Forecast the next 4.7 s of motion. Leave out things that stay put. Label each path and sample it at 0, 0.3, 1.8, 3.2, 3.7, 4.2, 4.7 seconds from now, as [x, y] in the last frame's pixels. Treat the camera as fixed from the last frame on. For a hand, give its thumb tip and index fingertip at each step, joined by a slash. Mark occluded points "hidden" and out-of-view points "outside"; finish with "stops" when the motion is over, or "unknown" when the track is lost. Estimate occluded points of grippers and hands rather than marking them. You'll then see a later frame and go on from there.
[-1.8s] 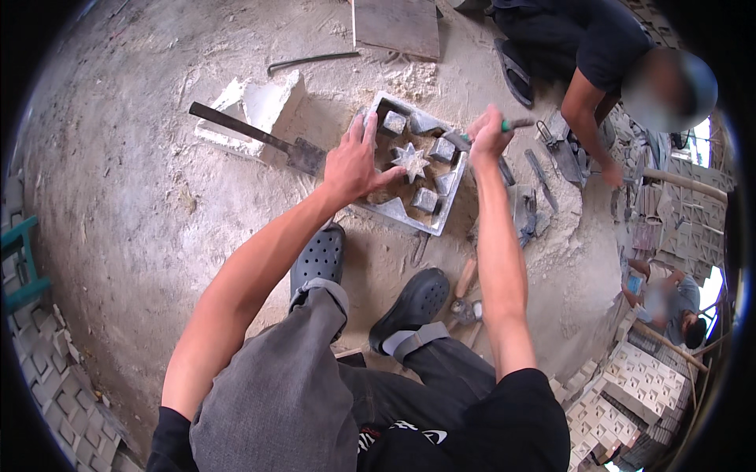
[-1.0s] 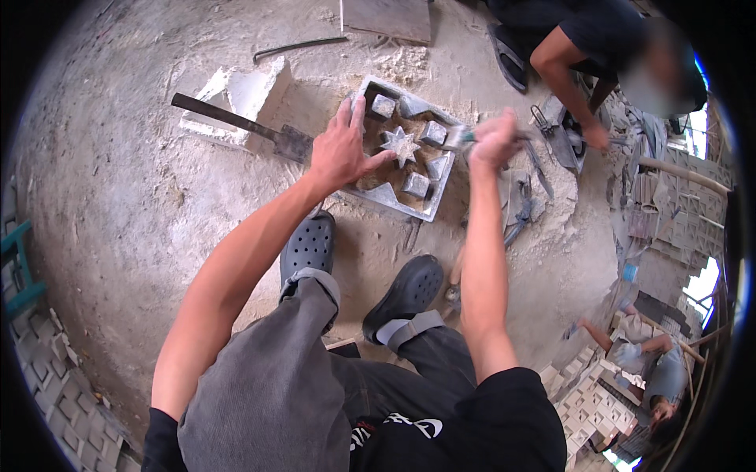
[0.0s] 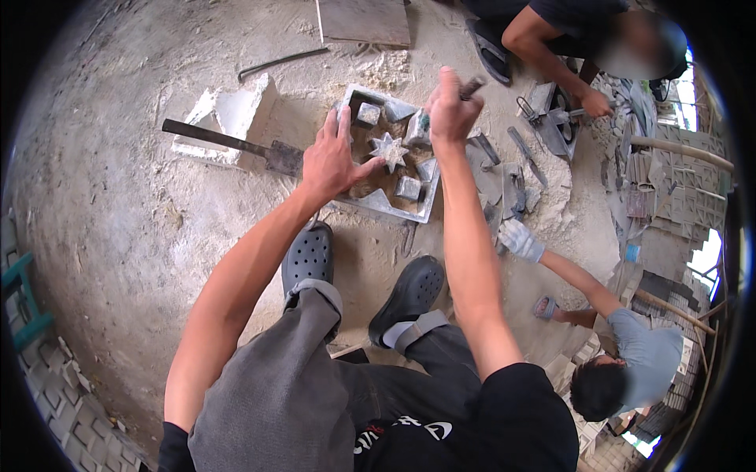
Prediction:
green-handled metal tamper: [437, 112] [440, 116] [429, 114] [443, 111] [445, 120] [458, 117] [483, 181]
right hand: [447, 73]/[437, 105] [441, 80]/[439, 109] [427, 81]/[433, 114] [458, 72]/[455, 102] [454, 80]/[446, 101] [481, 74]/[471, 96] [514, 144]/[489, 154]

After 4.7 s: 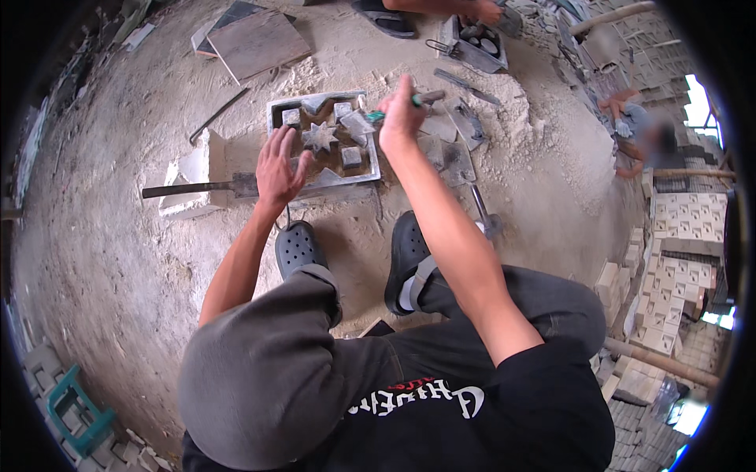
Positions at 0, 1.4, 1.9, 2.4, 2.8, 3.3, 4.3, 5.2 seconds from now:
green-handled metal tamper: [383, 114] [421, 198] stops
square scoop shovel with dark handle: [458, 163] [458, 163] [461, 167] [456, 170] [486, 184] [512, 176] [522, 146] [506, 149]
left hand: [308, 153]/[291, 128] [279, 165]/[306, 133] [275, 194]/[291, 147] [357, 185]/[353, 132] [357, 189]/[354, 134] [354, 192]/[351, 136] [353, 195]/[351, 138] [337, 165]/[318, 118]
right hand: [409, 76]/[396, 96] [469, 194]/[470, 192] [484, 227]/[492, 218] [467, 214]/[476, 215] [490, 229]/[497, 227] [514, 201]/[519, 198] [519, 157]/[522, 159] [514, 183]/[517, 176]

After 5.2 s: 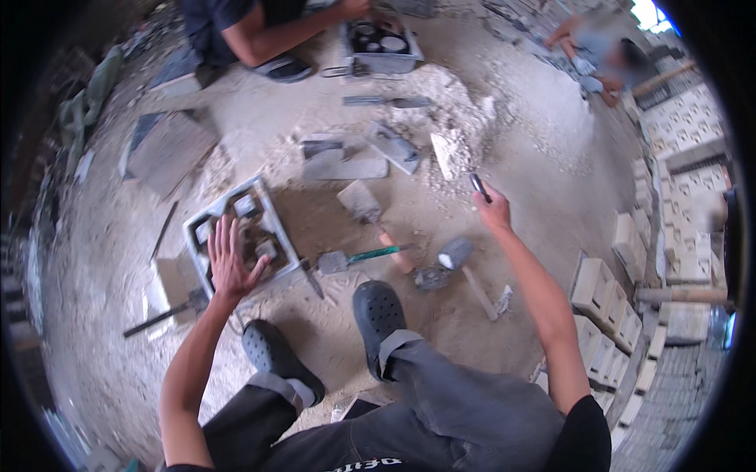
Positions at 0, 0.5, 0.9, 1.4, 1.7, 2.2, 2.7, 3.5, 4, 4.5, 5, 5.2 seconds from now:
square scoop shovel with dark handle: [455, 158] [313, 205] [250, 231] [248, 221] [245, 234] [250, 238] [243, 233] [249, 225] [256, 182] [234, 204] [249, 197] [346, 161]
left hand: [268, 258]/[233, 221] [266, 270]/[208, 238] [268, 267]/[206, 236] [266, 262]/[206, 237] [264, 262]/[204, 238] [252, 257]/[205, 239] [253, 260]/[205, 241] [265, 284]/[239, 257] [266, 262]/[229, 234] [266, 266]/[229, 238] [292, 293]/[267, 249] [288, 274]/[260, 231]
right hand: [475, 194]/[479, 183] [369, 233]/[367, 210] [302, 243]/[291, 223] [297, 237]/[285, 217] [291, 242]/[283, 223] [294, 244]/[288, 226] [286, 241]/[282, 220] [294, 233]/[284, 213] [305, 213]/[288, 197] [305, 210]/[274, 208] [321, 222]/[301, 209] [396, 209]/[394, 183]

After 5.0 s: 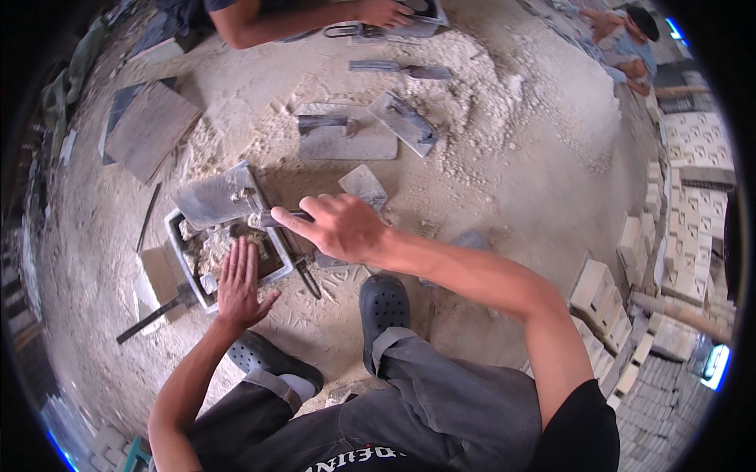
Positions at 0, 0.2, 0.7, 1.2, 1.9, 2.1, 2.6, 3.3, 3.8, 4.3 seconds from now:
square scoop shovel with dark handle: [222, 199] [337, 150] [455, 190] [473, 109] [462, 153] [410, 159] [232, 256] [211, 251] [214, 251] [238, 251]
left hand: [280, 291]/[250, 244] [275, 271]/[241, 225] [286, 259]/[267, 212] [298, 232]/[276, 187] [347, 205]/[341, 163] [262, 229]/[243, 187] [203, 286]/[169, 250] [180, 227]/[176, 206] [197, 216]/[187, 188] [224, 200]/[227, 171]
right hand: [308, 225]/[283, 211] [396, 211]/[396, 179] [466, 223]/[469, 214] [464, 127]/[467, 130] [479, 203]/[487, 187] [452, 213]/[457, 191] [299, 264]/[289, 238] [265, 250]/[254, 229] [261, 247]/[253, 227] [289, 264]/[287, 239]

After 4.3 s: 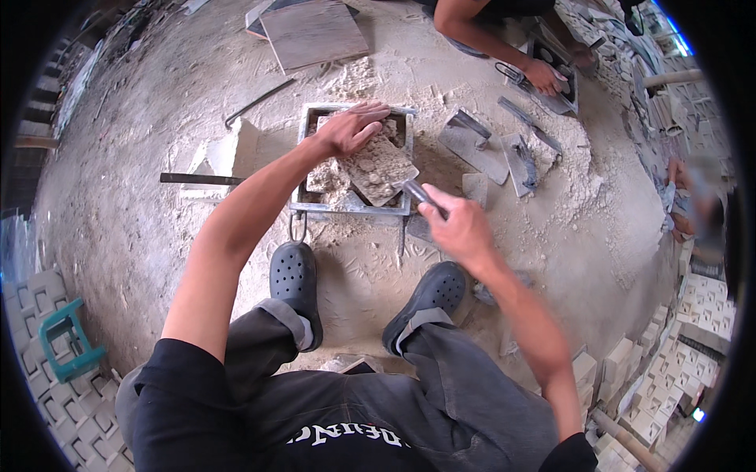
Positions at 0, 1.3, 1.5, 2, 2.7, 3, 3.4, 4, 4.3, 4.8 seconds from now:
square scoop shovel with dark handle: [380, 170] [340, 142] [336, 136] [370, 170] [455, 178] [483, 189] [547, 237] [546, 219] [548, 216] [544, 192]
rectangular finishing trowel with dark handle: [521, 163] [521, 163] [521, 163] [521, 163] [521, 163] [521, 163] [521, 163] [521, 163] [521, 165] [502, 171]
left hand: [379, 127]/[386, 108] [309, 95]/[333, 98] [307, 97]/[333, 99] [325, 125]/[332, 110] [400, 156]/[396, 122] [406, 164]/[398, 127] [429, 194]/[425, 149] [520, 192]/[533, 171] [519, 187]/[522, 168] [501, 192]/[491, 169]
right hand: [424, 205]/[427, 187] [383, 151]/[388, 149] [378, 139]/[380, 133] [424, 173]/[416, 161] [506, 219]/[507, 202] [517, 235]/[519, 222] [543, 264]/[547, 258] [542, 242]/[545, 239] [547, 244]/[549, 241] [541, 210]/[540, 210]

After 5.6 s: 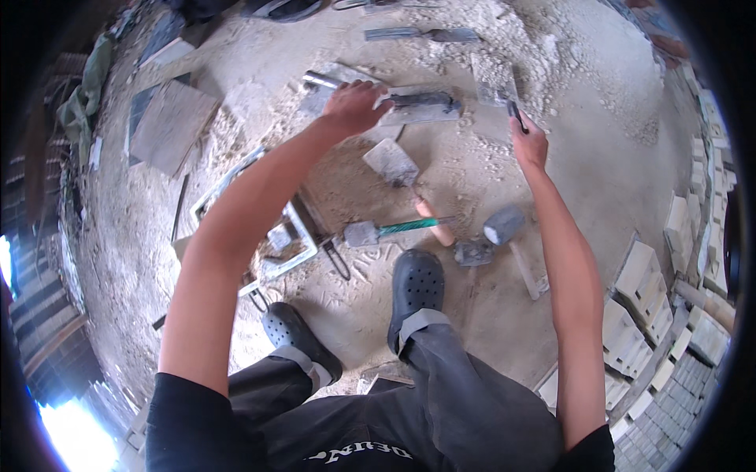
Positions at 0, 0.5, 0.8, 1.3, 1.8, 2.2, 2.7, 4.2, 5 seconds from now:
square scoop shovel with dark handle: [497, 81] [354, 142] [252, 239] [242, 248] [246, 244] [269, 200] [278, 211] [508, 141] [526, 93]
left hand: [393, 106]/[384, 94] [221, 214]/[213, 204] [268, 271]/[215, 247] [279, 259]/[218, 242] [281, 253]/[220, 241] [303, 226]/[240, 205] [320, 236]/[262, 206] [368, 209]/[351, 183] [363, 228]/[355, 211]
right hand: [512, 118]/[519, 112] [426, 183]/[427, 156] [319, 242]/[304, 221] [299, 244]/[279, 233] [302, 240]/[283, 228] [345, 213]/[322, 200] [360, 230]/[334, 216] [529, 166]/[532, 161] [536, 108]/[536, 108]

